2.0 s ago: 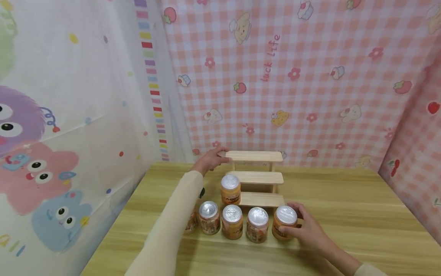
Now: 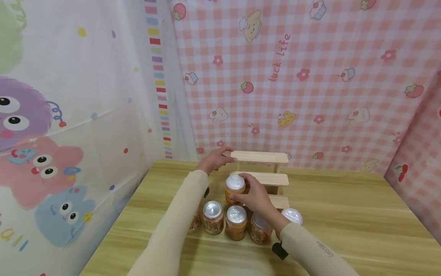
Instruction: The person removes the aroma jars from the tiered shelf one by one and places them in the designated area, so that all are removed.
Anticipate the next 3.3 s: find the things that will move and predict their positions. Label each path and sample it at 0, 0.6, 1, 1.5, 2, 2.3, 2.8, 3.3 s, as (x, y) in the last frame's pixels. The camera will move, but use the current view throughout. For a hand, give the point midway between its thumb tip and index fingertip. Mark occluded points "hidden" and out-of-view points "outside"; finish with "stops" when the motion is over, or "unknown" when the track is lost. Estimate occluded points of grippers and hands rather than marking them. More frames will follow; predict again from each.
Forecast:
orange aroma jar with silver lid: (236, 189) (246, 182) (262, 175) (284, 171) (307, 181) (313, 191) (320, 209) (319, 223)
right hand: (233, 183) (243, 176) (259, 168) (282, 164) (304, 173) (309, 183) (316, 201) (314, 213)

